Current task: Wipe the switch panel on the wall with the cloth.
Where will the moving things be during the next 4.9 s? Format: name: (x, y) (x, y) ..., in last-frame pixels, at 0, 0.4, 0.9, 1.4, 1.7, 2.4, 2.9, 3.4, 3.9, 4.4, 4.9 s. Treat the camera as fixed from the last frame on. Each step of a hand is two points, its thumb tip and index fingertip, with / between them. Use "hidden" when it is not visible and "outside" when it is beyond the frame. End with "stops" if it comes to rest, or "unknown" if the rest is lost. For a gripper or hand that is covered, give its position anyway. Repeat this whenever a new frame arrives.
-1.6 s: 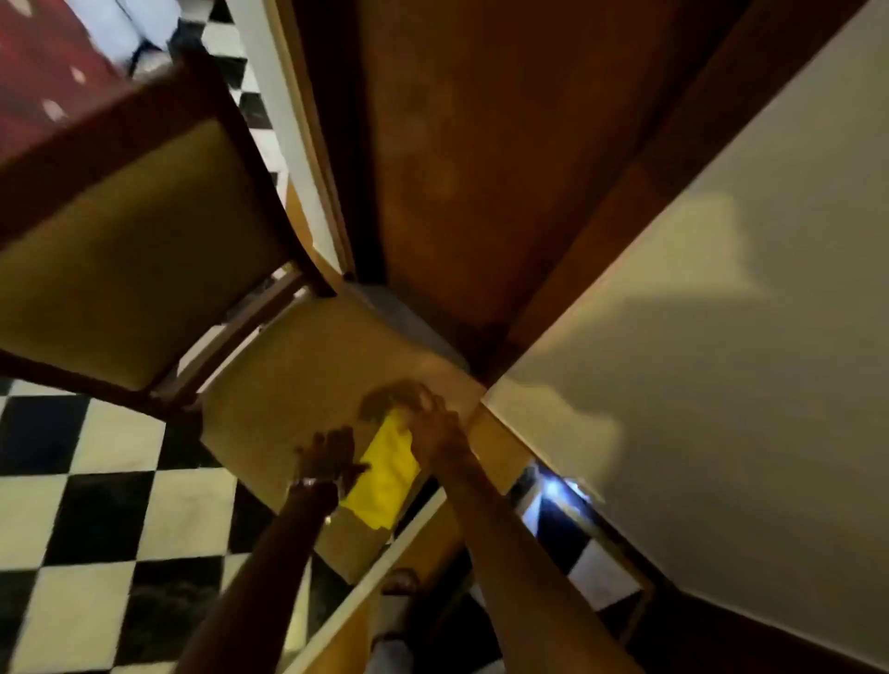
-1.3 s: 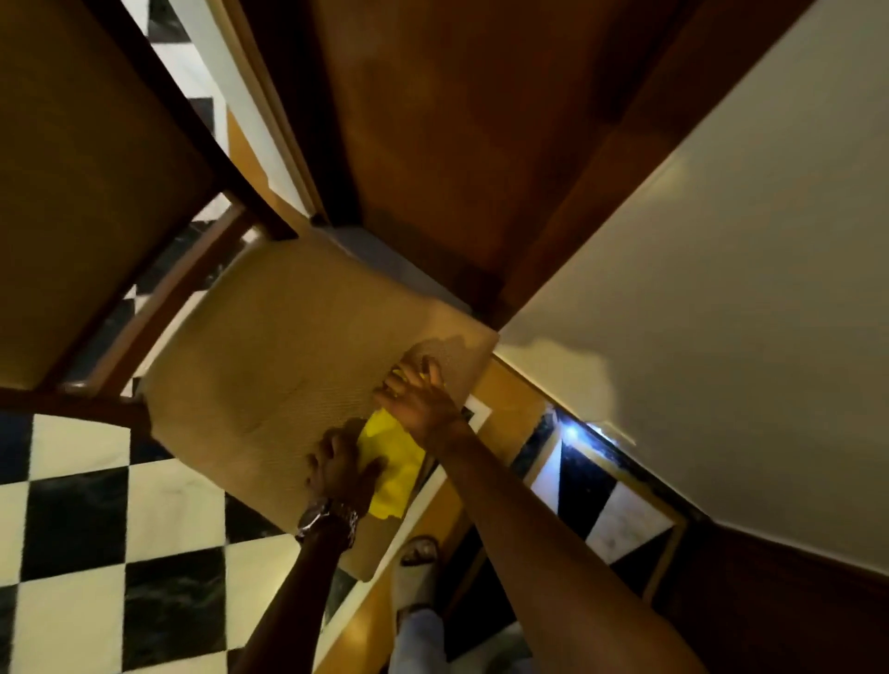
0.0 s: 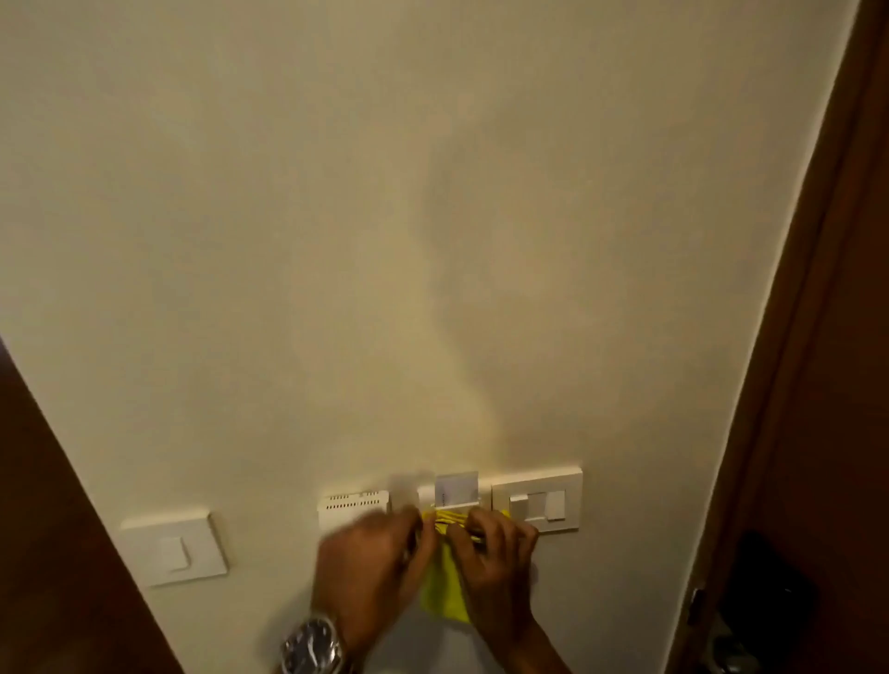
yellow cloth: (447, 563) (449, 548) (455, 566) (458, 545) (455, 538) (455, 541) (454, 555) (454, 543) (453, 534) (455, 560) (442, 538)
left hand: (434, 526)/(417, 535) (406, 328)/(369, 257) (408, 319)/(370, 251) (408, 319)/(370, 250) (408, 317)/(367, 250) (406, 318)/(369, 255) (407, 320)/(369, 253) (405, 314)/(368, 247) (408, 366)/(374, 308) stops
right hand: (456, 529)/(456, 522) (440, 547)/(455, 513) (431, 583)/(450, 538) (427, 560)/(457, 513) (426, 548)/(452, 504) (429, 549)/(451, 506) (426, 560)/(453, 519) (428, 553)/(450, 511) (430, 544)/(451, 503) (431, 572)/(451, 532) (415, 539)/(441, 497)

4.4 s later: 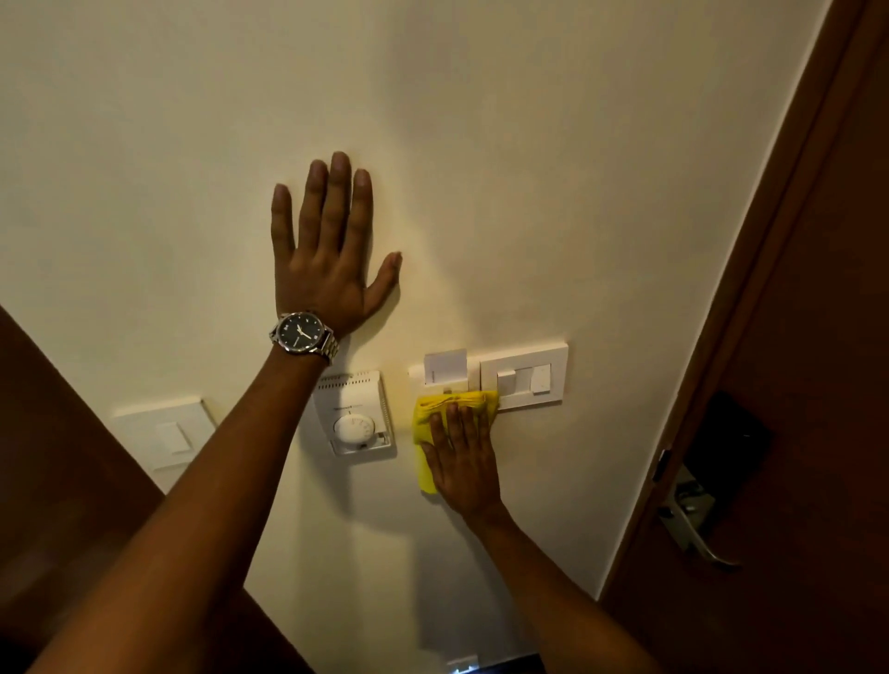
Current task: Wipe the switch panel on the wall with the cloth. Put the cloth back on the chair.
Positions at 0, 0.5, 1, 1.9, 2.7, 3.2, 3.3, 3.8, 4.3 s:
yellow cloth: (447, 428) (433, 408) (437, 426) (435, 416) (449, 414) (445, 426) (423, 467) (278, 661) outside
left hand: (387, 241)/(347, 169) (389, 242)/(348, 170) (389, 241)/(348, 170) (388, 240)/(347, 170) (389, 242)/(347, 172) (388, 251)/(353, 171) (369, 270)/(340, 197) outside/(261, 671) outside
right hand: (425, 442)/(442, 405) (408, 413)/(431, 374) (415, 439)/(430, 401) (419, 414)/(458, 388) (428, 424)/(452, 387) (436, 441)/(449, 397) (427, 463)/(448, 420) (281, 635)/(300, 583) outside

